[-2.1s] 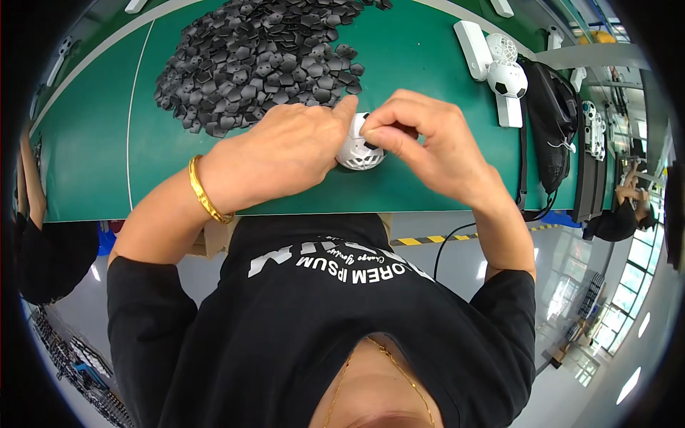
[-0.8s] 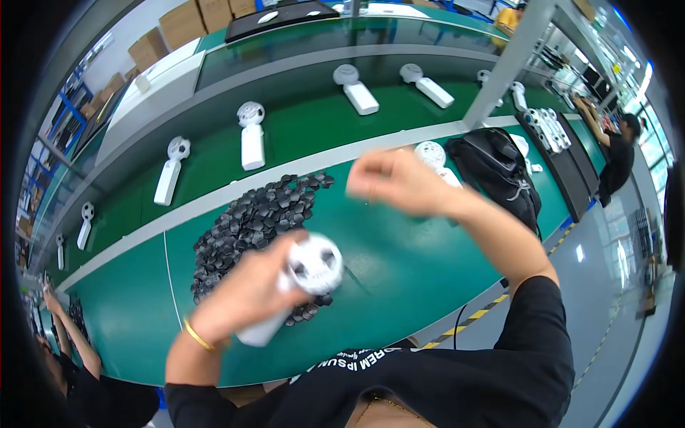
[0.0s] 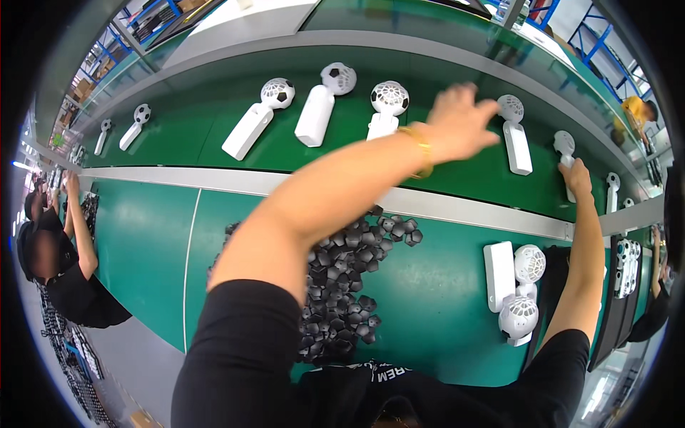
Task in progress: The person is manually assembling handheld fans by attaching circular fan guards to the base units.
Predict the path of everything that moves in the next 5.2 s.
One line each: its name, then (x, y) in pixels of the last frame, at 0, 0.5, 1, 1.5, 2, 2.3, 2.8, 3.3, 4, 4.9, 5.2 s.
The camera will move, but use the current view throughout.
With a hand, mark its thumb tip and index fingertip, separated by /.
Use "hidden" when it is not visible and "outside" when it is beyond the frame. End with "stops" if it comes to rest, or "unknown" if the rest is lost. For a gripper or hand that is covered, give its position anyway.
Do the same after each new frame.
white handheld fan: (515, 135) (504, 129) (294, 144) (173, 246) stops
white handheld fan: (567, 164) (528, 149) (479, 252) (312, 375) (344, 421) (301, 420) outside (298, 418) (313, 424) (318, 421) (318, 422)
black pentagon piece: hidden hidden hidden hidden hidden hidden hidden (368, 368) (346, 373) (354, 388) (354, 385)
left hand: (490, 138)/(492, 106) (523, 136)/(491, 103) (310, 186)/(280, 98) (180, 249)/(154, 217) (338, 423)/(351, 366) (324, 385)/(320, 337) (305, 376)/(338, 348) (313, 355)/(341, 333) (325, 363)/(342, 327) (345, 398)/(350, 343) (347, 396)/(351, 342)
right hand: (559, 166)/(572, 163) (520, 143)/(519, 149) (478, 283)/(480, 236) (392, 329)/(348, 319) (393, 406)/(375, 396) (318, 398)/(336, 376) (380, 293)/(391, 285) (372, 366)/(370, 357) (349, 376)/(358, 372) (378, 326)/(380, 316) (385, 320)/(388, 314)

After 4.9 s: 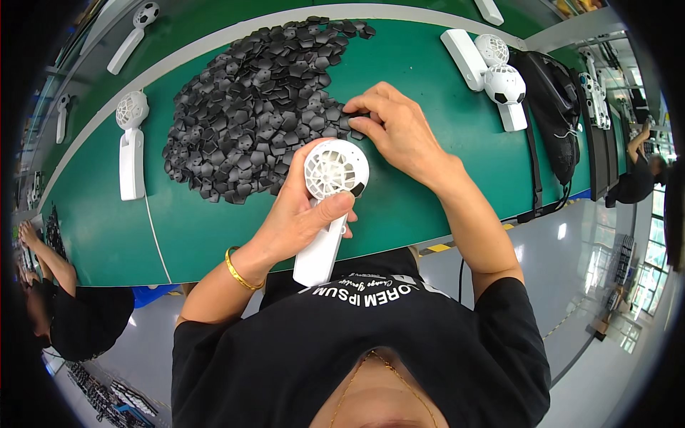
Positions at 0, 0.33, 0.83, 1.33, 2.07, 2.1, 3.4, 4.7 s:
white handheld fan: (327, 209) (326, 209) (321, 215) (323, 215) (326, 215) (325, 215) (331, 220) (347, 222)
black pentagon piece: hidden (351, 115) (375, 120) (374, 121) (369, 136) (366, 144) (368, 185) hidden
black pentagon piece: hidden hidden hidden hidden hidden hidden (360, 119) (372, 182)
right hand: (355, 120)/(354, 108) (360, 117)/(361, 110) (392, 117)/(389, 108) (383, 127)/(378, 112) (372, 133)/(376, 132) (370, 139)/(374, 140) (359, 136)/(362, 134) (366, 176)/(375, 170)

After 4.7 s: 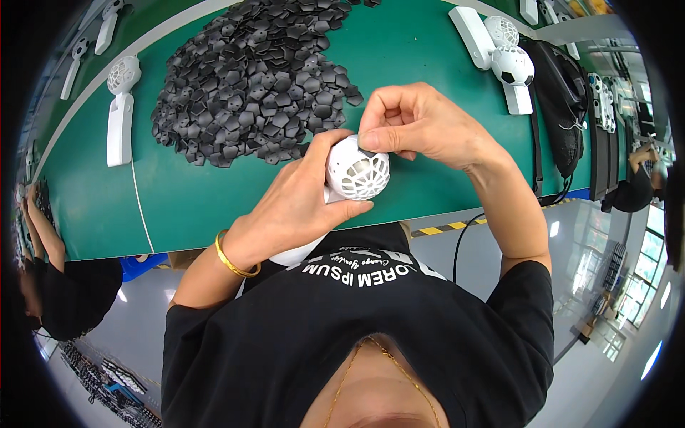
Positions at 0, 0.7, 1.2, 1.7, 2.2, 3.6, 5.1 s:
white handheld fan: (337, 193) (341, 190) (339, 191) (339, 190) hidden (352, 183) (351, 184)
black pentagon piece: hidden hidden (377, 89) (379, 87) (377, 87) (391, 113) hidden
right hand: (361, 143)/(371, 138) (343, 107)/(346, 96) (384, 83)/(380, 69) (388, 92)/(381, 78) (388, 94)/(381, 74) (395, 108)/(392, 102) (355, 169)/(366, 155)

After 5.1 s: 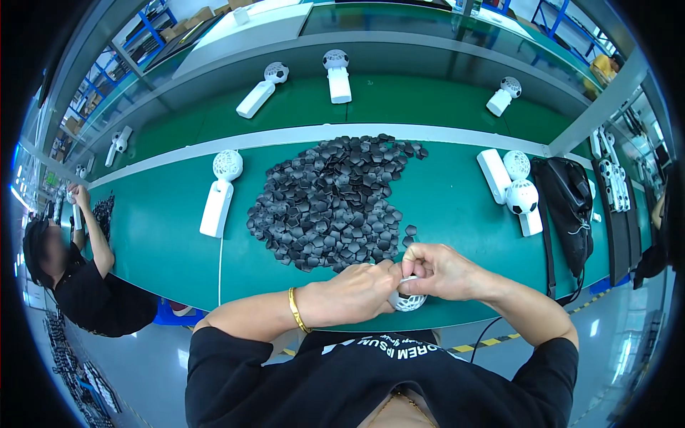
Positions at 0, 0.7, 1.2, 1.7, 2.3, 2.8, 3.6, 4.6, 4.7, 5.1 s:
white handheld fan: (398, 297) (301, 77) (308, 94) (308, 94) hidden hidden hidden hidden hidden hidden
white handheld fan with folded handle: (506, 186) (508, 190) (498, 188) (380, 226) (331, 201) (344, 202) (348, 204) (327, 204) (328, 203) (342, 203)
black pentagon piece: (411, 230) (411, 230) (411, 230) (410, 230) (409, 229) (409, 226) (375, 260) (359, 254) (360, 255) (369, 262)
black pentagon piece: (409, 241) (409, 241) (409, 241) (409, 241) (409, 241) (409, 241) hidden (407, 241) (406, 241) (386, 252)
left hand: (386, 306)/(389, 281) (309, 72)/(304, 51) (408, 182)/(411, 163) (356, 230)/(397, 232) (339, 218)/(356, 199) (355, 217)/(368, 205) (351, 217)/(371, 213) (334, 213)/(352, 208) (335, 213)/(354, 209) (348, 219)/(363, 212)
right hand: (402, 288)/(411, 278) (517, 205)/(537, 182) (489, 211)/(520, 183) (369, 271)/(382, 258) (422, 231)/(425, 222) (412, 225)/(419, 225) (376, 261)/(387, 258) (415, 239)/(420, 235) (413, 240)/(419, 238) (388, 250)/(390, 247)

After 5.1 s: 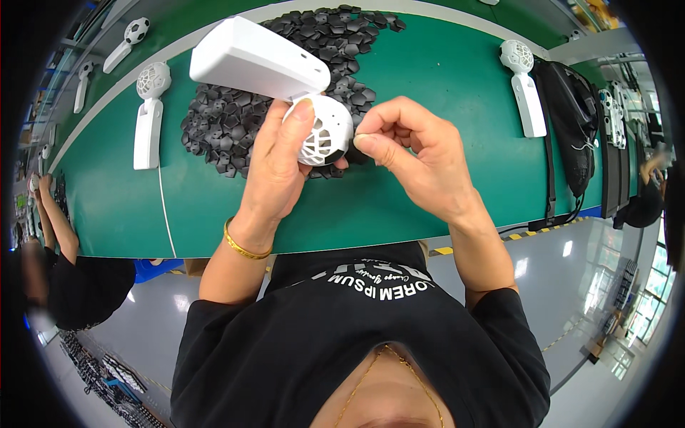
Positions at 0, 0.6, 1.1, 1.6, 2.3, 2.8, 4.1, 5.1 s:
white handheld fan with folded handle: (291, 86) (306, 96) (285, 116) (237, 100) (239, 89) (271, 78) (287, 165) (274, 171)
black pentagon piece: (334, 156) hidden hidden (305, 136) (314, 95) (348, 63) hidden hidden
black pentagon piece: (356, 141) (349, 143) (341, 149) (282, 102) (283, 66) (311, 43) hidden hidden
black pentagon piece: hidden hidden hidden hidden (361, 96) (344, 107) hidden hidden
left hand: (298, 99)/(321, 91) (323, 118)/(335, 100) (312, 126)/(328, 101) (243, 92)/(277, 78) (243, 65)/(292, 58) (273, 50)/(319, 48) (227, 110)/(316, 87) (270, 148)/(300, 136)
right hand: (360, 137)/(363, 133) (347, 132)/(357, 121) (387, 135)/(390, 133) (376, 107)/(375, 97) (379, 120)/(366, 106) (349, 113)/(359, 102) (382, 180)/(328, 97) (374, 150)/(382, 142)

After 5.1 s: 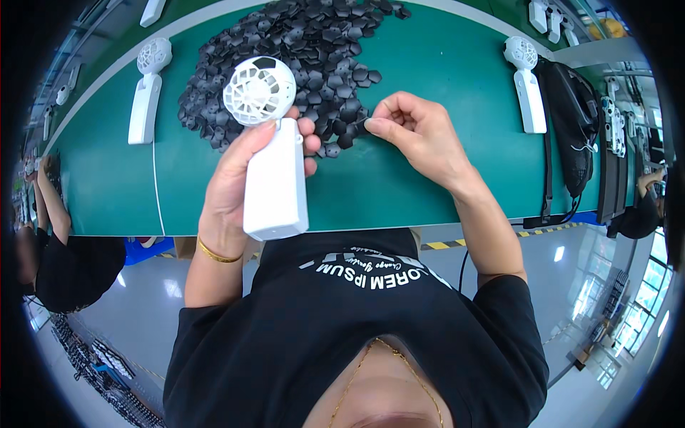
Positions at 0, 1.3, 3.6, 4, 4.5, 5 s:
white handheld fan with folded handle: (270, 144) (334, 157) outside outside outside hidden
white handheld fan: (527, 86) (527, 86) (533, 78) (372, 143) (274, 140) (273, 155)
left hand: (267, 122)/(299, 113) (367, 141)/(377, 133) (366, 122)/(382, 97) (363, 166)/(365, 110) (269, 118)/(273, 99) (248, 123)/(295, 123)
right hand: (372, 132)/(381, 125) (389, 129)/(388, 120) (518, 77)/(536, 62) (414, 151)/(389, 113) (300, 183)/(289, 135) (368, 83)/(360, 68)

